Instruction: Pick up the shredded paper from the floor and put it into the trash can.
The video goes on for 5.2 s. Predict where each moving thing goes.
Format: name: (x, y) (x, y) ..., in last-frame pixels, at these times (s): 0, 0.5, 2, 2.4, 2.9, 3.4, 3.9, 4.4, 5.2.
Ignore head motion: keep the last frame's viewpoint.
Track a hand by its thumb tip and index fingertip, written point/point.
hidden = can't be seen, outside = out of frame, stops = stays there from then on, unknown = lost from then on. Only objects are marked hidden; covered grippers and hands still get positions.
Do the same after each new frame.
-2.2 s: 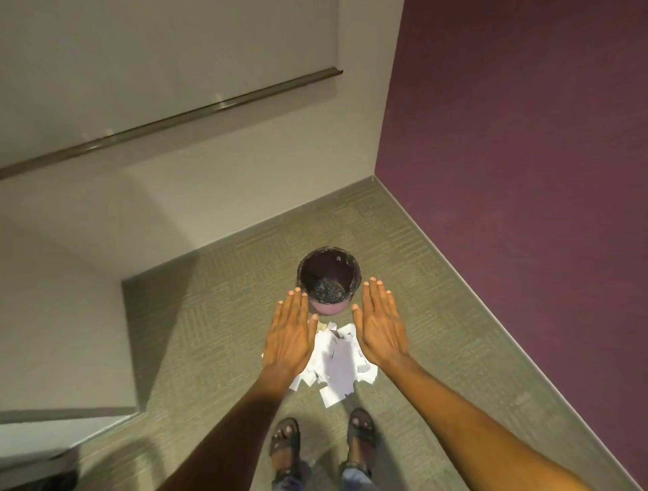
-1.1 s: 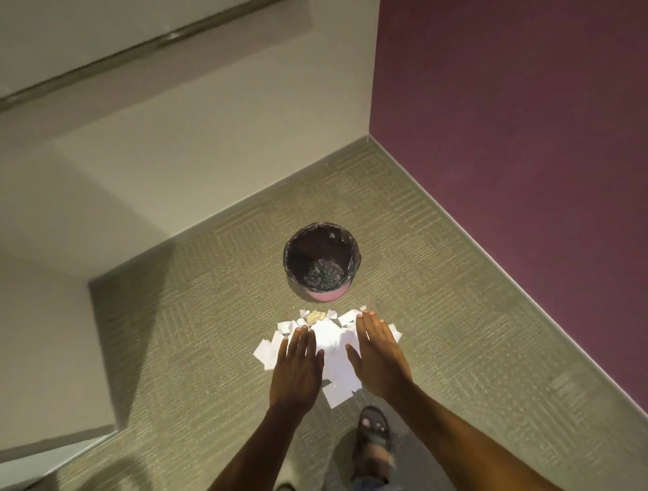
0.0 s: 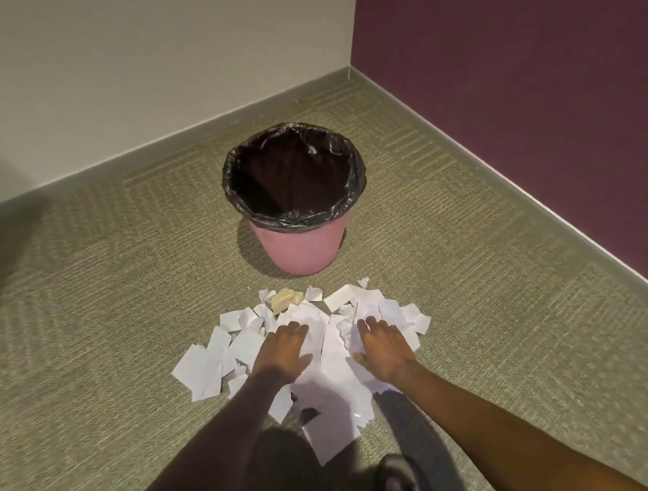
bunch of white paper scraps: hidden (302, 323) (304, 325) (306, 326) (278, 264) (290, 197) hidden hidden hidden
white paper piece: hidden hidden (355, 336) (354, 329) (326, 276) (316, 210) hidden hidden hidden
bunch of white paper scraps: hidden hidden hidden hidden (289, 349) (289, 349) (289, 349) (289, 349) (300, 331)
left hand: (309, 354)/(303, 328) (311, 384)/(310, 347) (302, 364)/(305, 331) (302, 334)/(306, 310) (286, 263)/(288, 244) (276, 169)/(269, 172) (257, 235)/(259, 254) (304, 357)/(289, 319) (307, 349)/(296, 319)
right hand: (354, 351)/(362, 324) (341, 377)/(339, 335) (368, 336)/(373, 338) (367, 332)/(368, 330) (338, 276)/(331, 257) (325, 187)/(325, 182) (351, 205)/(342, 203) (359, 349)/(372, 313) (366, 334)/(359, 320)

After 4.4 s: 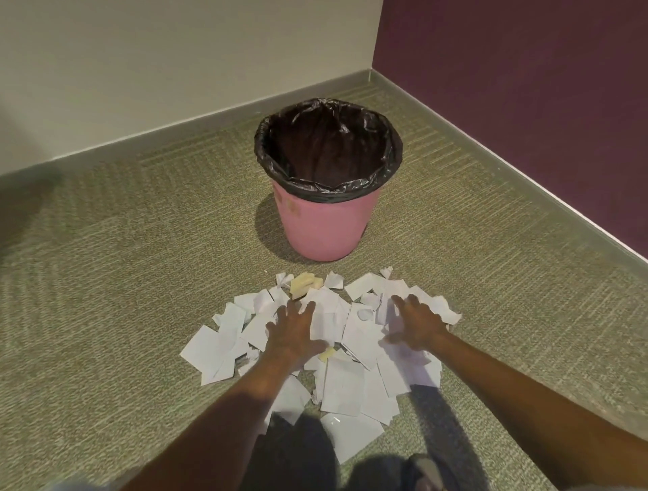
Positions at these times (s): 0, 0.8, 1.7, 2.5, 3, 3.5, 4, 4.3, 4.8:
bunch of white paper scraps: (326, 314) (333, 302) (328, 310) (300, 110) (302, 143) hidden hidden hidden hidden
white paper piece: hidden (385, 324) (385, 334) (376, 134) hidden hidden hidden hidden hidden
white and tan paper scraps: hidden hidden hidden hidden (327, 301) (327, 301) (327, 301) (335, 299) (344, 306)
left hand: (325, 343)/(310, 303) (327, 336)/(316, 305) (318, 313)/(321, 305) (282, 107)/(277, 93) (297, 129)/(290, 124) (295, 280)/(292, 288) (332, 342)/(336, 294) (327, 340)/(334, 307) (330, 329)/(336, 316)
right hand: (385, 338)/(397, 302) (391, 323)/(383, 309) (398, 326)/(393, 326) (387, 135)/(393, 134) (379, 134)/(372, 137) (377, 297)/(378, 289) (362, 347)/(353, 298) (368, 329)/(359, 313) (369, 357)/(364, 327)

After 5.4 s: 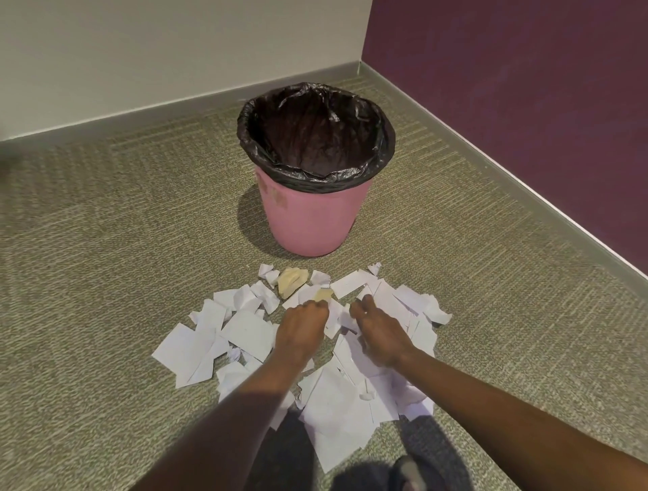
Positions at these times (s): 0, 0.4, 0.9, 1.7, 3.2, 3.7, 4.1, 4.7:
white and tan paper scraps: (323, 298) (306, 302) (298, 282) (289, 145) hidden hidden hidden hidden
bunch of white paper scraps: (352, 319) (344, 323) (359, 301) (332, 147) hidden hidden hidden hidden
white paper piece: hidden hidden hidden (328, 392) (328, 392) (322, 346) (316, 324) (313, 245)
bunch of white paper scraps: hidden hidden hidden (355, 360) (355, 360) (354, 349) (358, 327) (371, 255)
left hand: (305, 320)/(316, 315) (285, 323)/(300, 313) (291, 279)/(296, 272) (284, 105)/(286, 102) (322, 401)/(325, 348) (321, 350)/(322, 323) (310, 326)/(321, 303) (307, 255)/(317, 233)
right hand: (366, 336)/(353, 313) (361, 337)/(342, 315) (354, 301)/(351, 297) (335, 121)/(341, 123) (358, 358)/(346, 328) (365, 324)/(353, 326) (380, 299)/(366, 299) (392, 227)/(377, 215)

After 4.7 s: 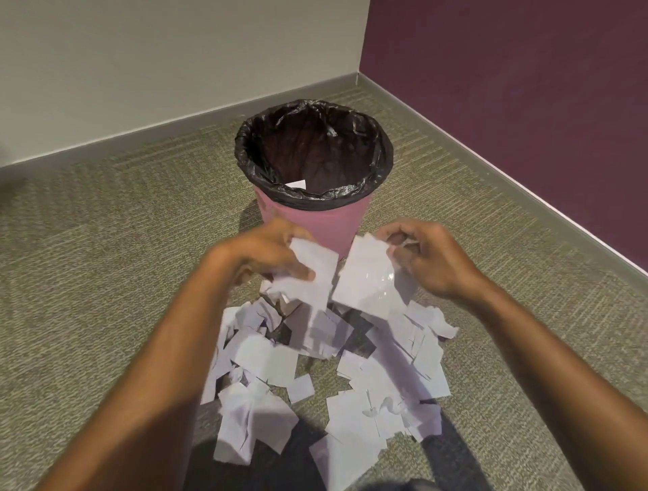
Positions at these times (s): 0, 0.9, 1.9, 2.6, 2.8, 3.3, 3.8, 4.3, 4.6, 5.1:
crumpled tan paper: (293, 297) (293, 297) (294, 296) (309, 294) (312, 297) (309, 306) (317, 274) (308, 107) (309, 122) hidden
bunch of white paper scraps: hidden (396, 323) (389, 322) (383, 298) (386, 303) (388, 335) (400, 317) (372, 161) (357, 151) hidden
left hand: (306, 275)/(316, 252) (253, 148)/(261, 171) (288, 310)/(283, 287) (302, 303)/(298, 300) (305, 306)/(302, 303) (306, 317)/(303, 311) (318, 286)/(316, 272) (316, 129)/(304, 107) (318, 132)/(301, 131) (261, 176)/(267, 199)
right hand: (393, 244)/(376, 233) (383, 172)/(374, 159) (386, 330)/(376, 317) (403, 297)/(398, 297) (410, 301)/(407, 307) (408, 320)/(407, 334) (415, 291)/(413, 300) (407, 153)/(401, 143) (375, 127)/(370, 132) (382, 196)/(375, 203)

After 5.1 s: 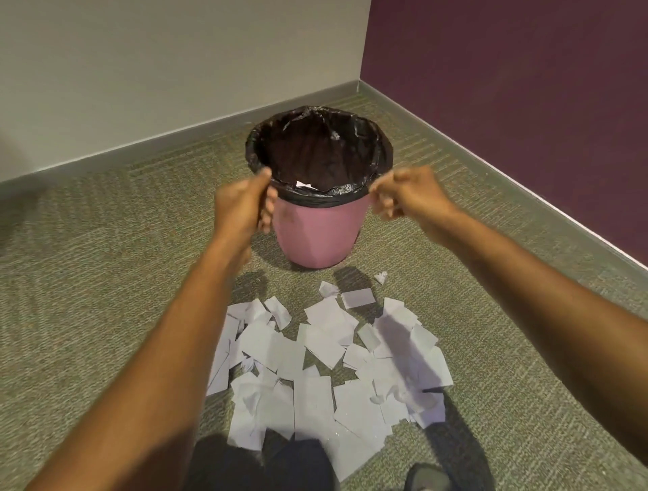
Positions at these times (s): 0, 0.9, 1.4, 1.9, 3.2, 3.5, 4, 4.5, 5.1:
bunch of white paper scraps: (330, 319) (330, 319) (330, 319) (337, 316) (295, 120) hidden hidden hidden hidden
bunch of white paper scraps: (390, 334) (376, 345) (391, 337) (386, 343) (347, 128) hidden hidden hidden hidden
left hand: (271, 176)/(277, 196) (327, 354)/(340, 337) (319, 345)/(350, 301) (325, 335)/(336, 326) (304, 132)/(292, 122) (303, 143)/(289, 132) (299, 345)/(294, 347) (320, 408)/(309, 346) (301, 397)/(306, 365)
right hand: (382, 192)/(376, 199) (404, 345)/(402, 348) (394, 344)/(393, 335) (402, 349)/(386, 332) (340, 127)/(356, 108) (331, 134)/(339, 139) (355, 344)/(356, 321) (356, 390)/(356, 327) (365, 379)/(359, 341)

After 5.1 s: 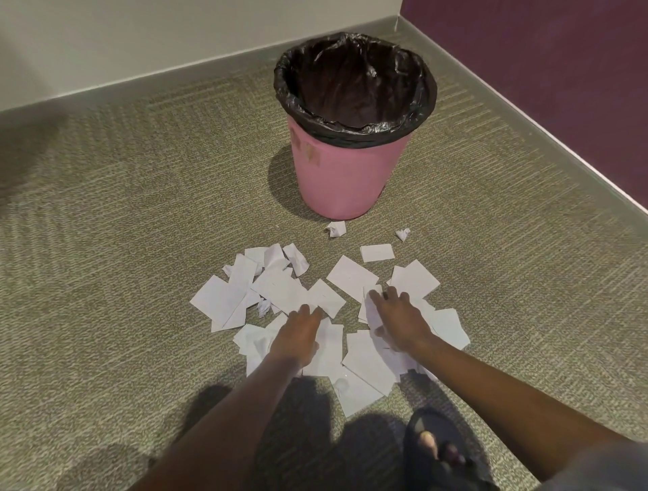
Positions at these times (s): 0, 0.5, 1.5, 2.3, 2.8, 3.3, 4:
bunch of white paper scraps: (323, 349) (323, 346) (330, 331) (334, 202) (321, 48) hidden hidden
bunch of white paper scraps: (380, 313) (375, 314) (376, 304) (400, 181) (377, 50) hidden hidden
bunch of white paper scraps: (225, 298) (225, 298) (225, 298) (225, 298) (225, 298) (225, 298) (235, 286)
left hand: (315, 339)/(321, 311) (315, 333)/(318, 323) (313, 317)/(323, 314) (330, 207)/(327, 200) (308, 61)/(306, 51) (319, 35)/(306, 47) (257, 316)/(233, 279)
right hand: (378, 330)/(375, 294) (375, 328)/(372, 298) (389, 313)/(373, 297) (408, 166)/(393, 147) (396, 31)/(394, 24) (368, 74)/(373, 51) (290, 304)/(271, 256)

